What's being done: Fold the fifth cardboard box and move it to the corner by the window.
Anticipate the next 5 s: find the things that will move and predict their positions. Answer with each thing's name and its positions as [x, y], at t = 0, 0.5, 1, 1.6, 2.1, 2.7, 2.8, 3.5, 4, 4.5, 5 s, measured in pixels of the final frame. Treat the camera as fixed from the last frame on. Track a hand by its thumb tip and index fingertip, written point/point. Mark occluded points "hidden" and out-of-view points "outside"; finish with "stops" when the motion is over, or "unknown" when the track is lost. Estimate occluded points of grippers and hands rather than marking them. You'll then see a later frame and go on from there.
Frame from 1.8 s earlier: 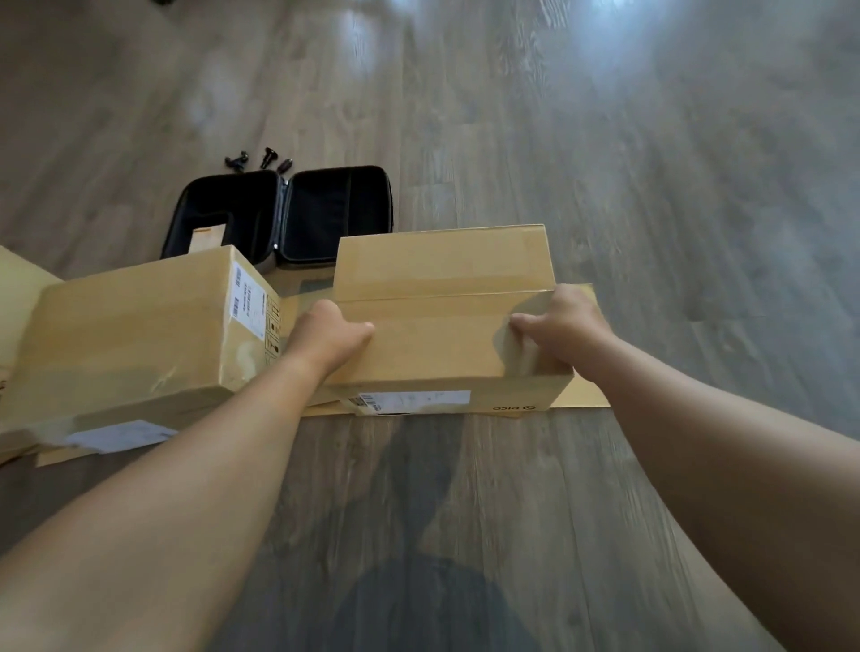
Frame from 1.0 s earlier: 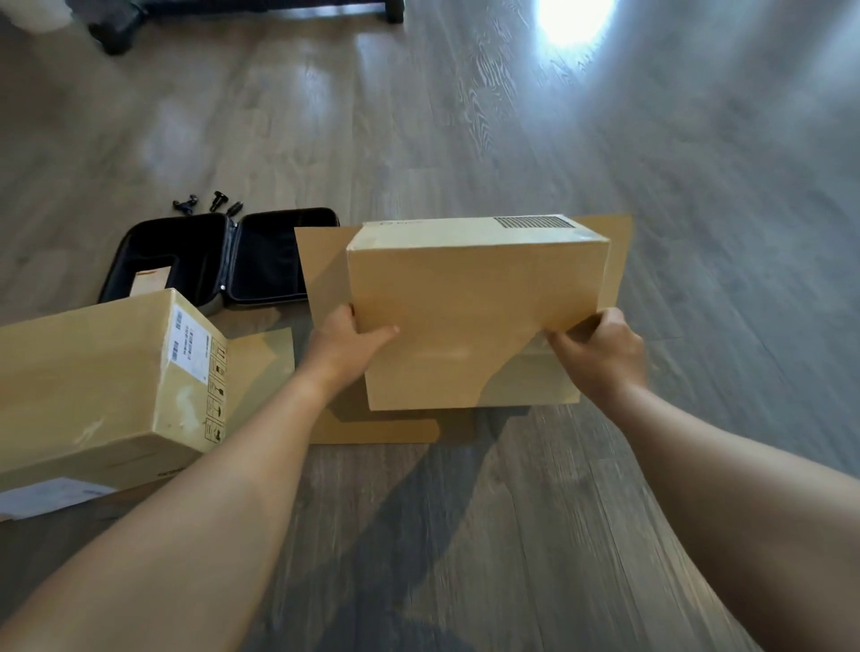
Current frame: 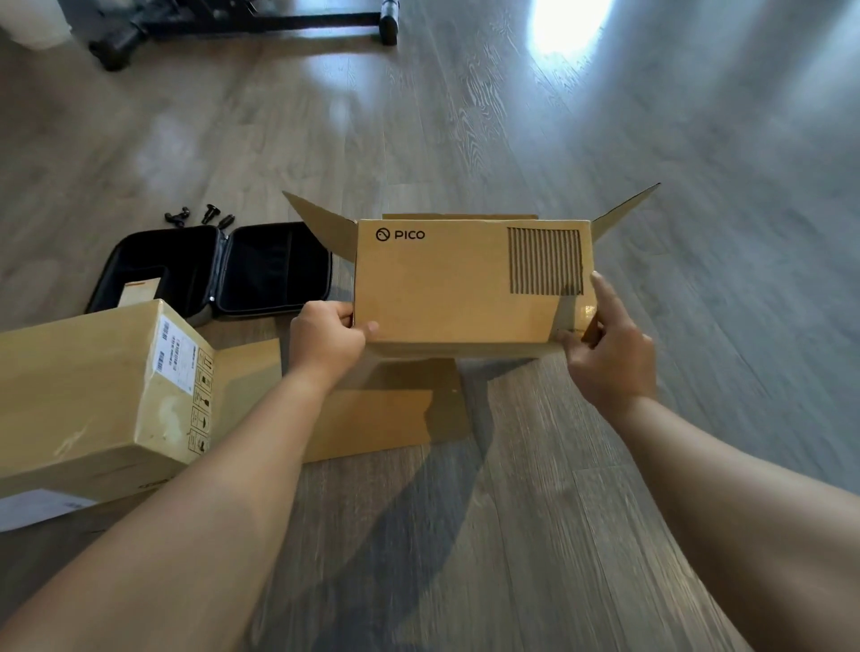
PICO cardboard box with handwritten numbers: [473, 282] [481, 324] [481, 326] [483, 326] [482, 342] [514, 381] [519, 381] [514, 377] [637, 329] [609, 332] [609, 332]
stack of flat cardboard sheets: [387, 410] [387, 410] [387, 410] [387, 410] [387, 410] [387, 410] [387, 410] [387, 410] [387, 410] [387, 410] [347, 386]
left hand: [376, 325]/[371, 317] [370, 351]/[363, 376] [392, 346]/[381, 336] [363, 310]/[383, 309] [404, 375]/[408, 344] [415, 383]/[443, 363] [417, 382]/[447, 358] [470, 420]/[450, 377] [552, 402]/[549, 370] [411, 404]/[400, 400] [329, 446]/[313, 446]
right hand: [561, 337]/[586, 283] [536, 372]/[538, 375] [546, 340]/[575, 327] [606, 286]/[604, 328] [549, 388]/[547, 370] [541, 364]/[565, 331] [559, 341]/[587, 295] [638, 356]/[633, 293] [555, 344]/[568, 307] [456, 395]/[452, 382] [440, 438]/[456, 425]

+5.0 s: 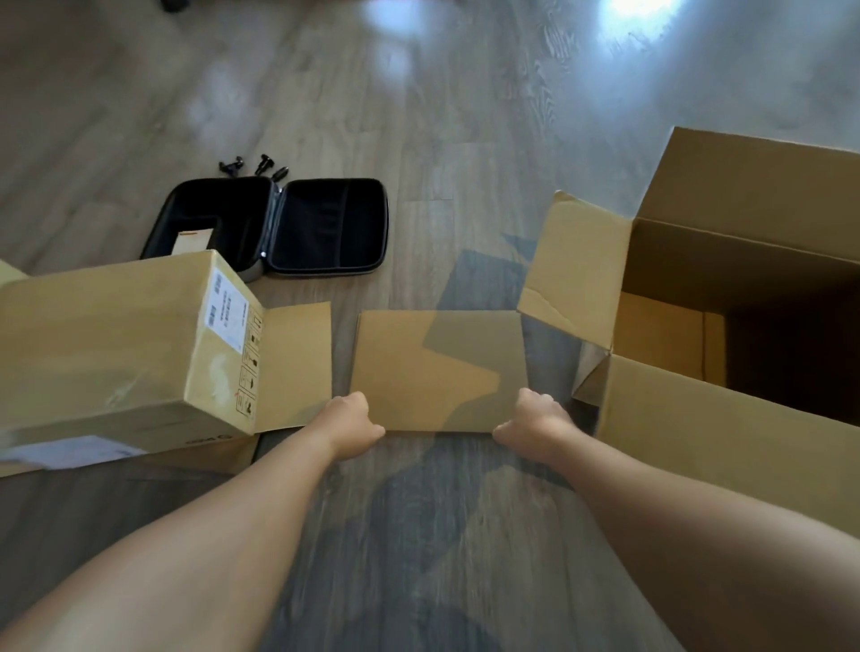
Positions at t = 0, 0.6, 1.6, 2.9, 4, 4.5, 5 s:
PICO cardboard box with handwritten numbers: [726, 336] [726, 336] [726, 336] [726, 336] [548, 308] [501, 300] [496, 288]
stack of flat cardboard sheets: [439, 371] [419, 380] [355, 341] [839, 301] [542, 317] stops
left hand: [381, 423]/[363, 421] [393, 427]/[369, 420] [294, 390]/[298, 386] [610, 361]/[619, 312] [464, 321]/[445, 350] [367, 315]/[354, 317] [330, 307]/[312, 312]
right hand: [500, 428]/[518, 415] [500, 431]/[511, 423] [460, 370]/[463, 372] [845, 389]/[852, 352] [630, 341]/[637, 320] [632, 343]/[650, 322] [685, 315]/[711, 337]

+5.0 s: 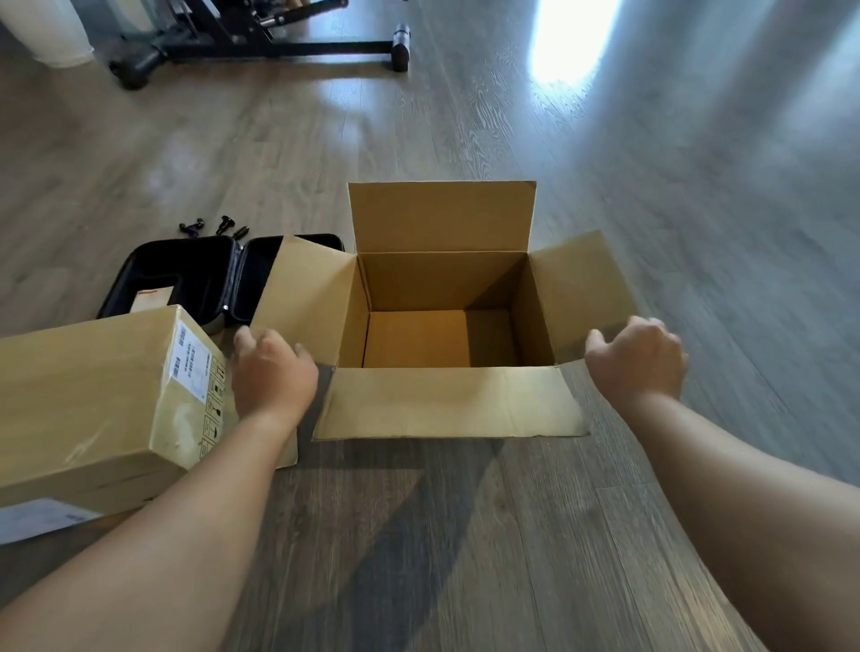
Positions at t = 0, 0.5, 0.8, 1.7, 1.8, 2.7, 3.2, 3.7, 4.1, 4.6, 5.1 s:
PICO cardboard box with handwritten numbers: [443, 323] [441, 317] [443, 321] [438, 304] [440, 306] [455, 354] [489, 377] [486, 375] [460, 373] [310, 273] hidden
left hand: [294, 349]/[276, 355] [339, 351]/[367, 317] [311, 382]/[363, 346] [349, 332]/[360, 341] [348, 333]/[357, 345] [374, 364]/[362, 349] [406, 372]/[393, 352] [409, 365]/[400, 322] [378, 357]/[370, 317] [172, 280]/[149, 222] unknown
right hand: [597, 334]/[620, 351] [528, 334]/[519, 329] [581, 376]/[522, 349] [530, 328]/[530, 339] [529, 323]/[533, 344] [549, 334]/[562, 319] [567, 322]/[579, 285] [550, 358]/[558, 340] [517, 345]/[528, 327] [388, 237]/[410, 207] unknown

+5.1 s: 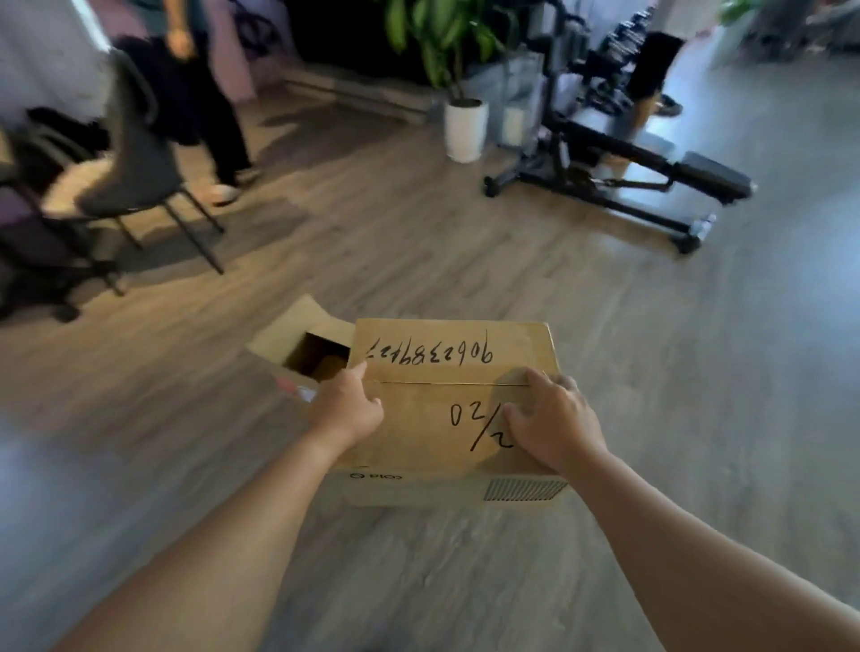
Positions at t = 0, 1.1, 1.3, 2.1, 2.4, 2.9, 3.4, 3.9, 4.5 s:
PICO cardboard box with handwritten numbers: [454, 406] outside outside outside outside outside outside outside outside
left hand: [369, 398]/[352, 353] outside outside outside outside outside outside outside outside
right hand: [499, 400]/[509, 369] outside outside outside outside outside outside outside outside

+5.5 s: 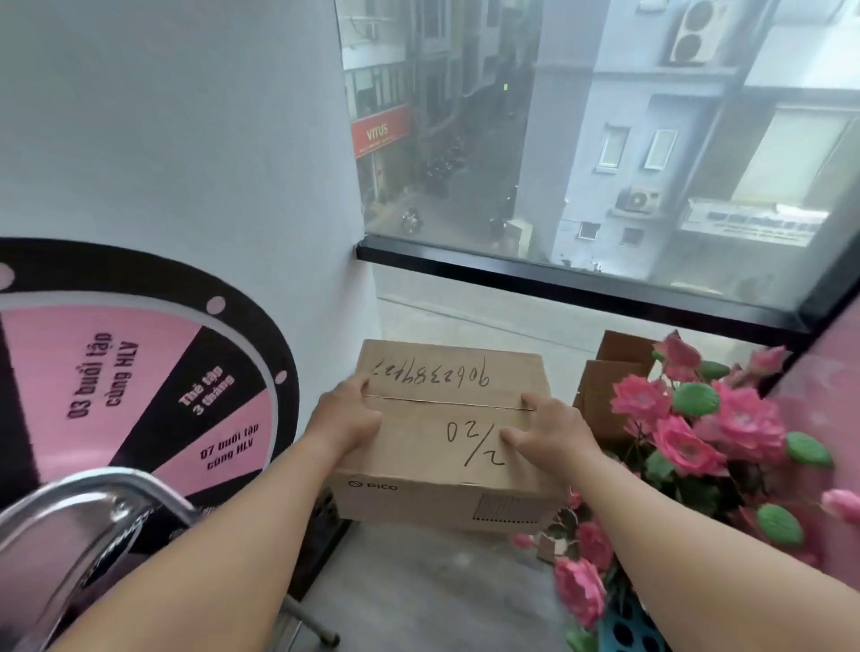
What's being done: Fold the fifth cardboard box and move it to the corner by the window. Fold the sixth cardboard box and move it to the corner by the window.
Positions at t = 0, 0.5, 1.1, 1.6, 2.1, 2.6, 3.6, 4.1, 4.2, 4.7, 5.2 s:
PICO cardboard box with handwritten numbers: [450, 430] [418, 320] [398, 326] [397, 349] [395, 343] [398, 328] hidden hidden hidden hidden hidden
left hand: [371, 413]/[378, 376] [364, 322]/[364, 308] [359, 332]/[362, 326] [363, 354]/[365, 347] [364, 347]/[361, 345] [436, 305]/[428, 317] [775, 569]/[750, 564] outside outside unknown
right hand: [500, 427]/[515, 409] [453, 331]/[463, 325] [428, 352]/[435, 341] [420, 378]/[432, 362] [419, 362]/[433, 356] [479, 320]/[493, 331] outside unknown

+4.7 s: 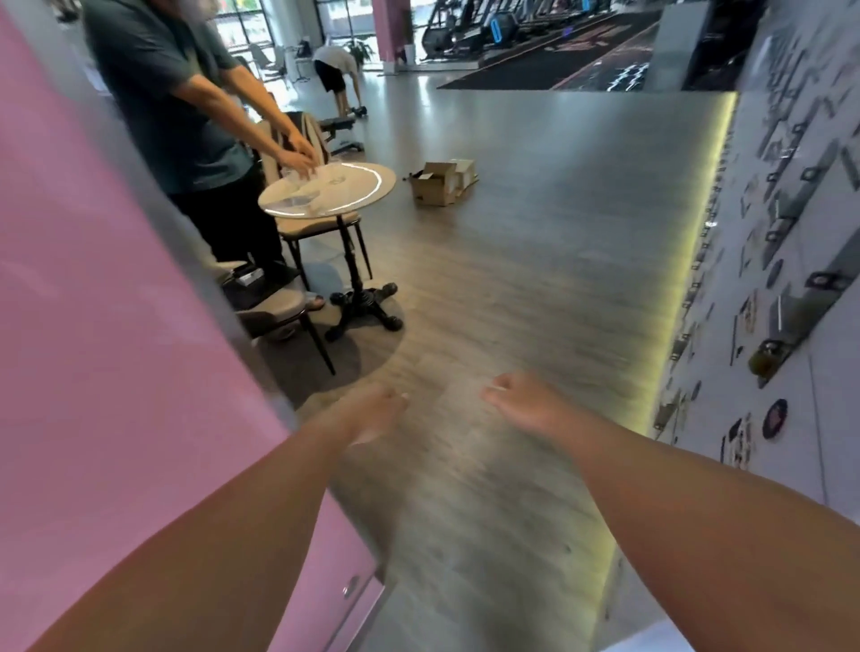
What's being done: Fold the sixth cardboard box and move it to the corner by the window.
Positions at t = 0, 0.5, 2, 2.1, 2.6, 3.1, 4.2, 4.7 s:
left hand: [410, 392]/[406, 407] [467, 262]/[458, 277] [527, 105]/[520, 115] [529, 101]/[522, 111] [526, 90]/[520, 98] [499, 91]/[494, 100] [447, 113]/[448, 118] [437, 158]/[435, 161]
right hand: [479, 382]/[503, 403] [506, 268]/[519, 281] [557, 104]/[562, 114] [557, 102]/[562, 112] [551, 85]/[555, 91] [523, 83]/[525, 90] [459, 105]/[458, 111] [443, 151]/[441, 155]

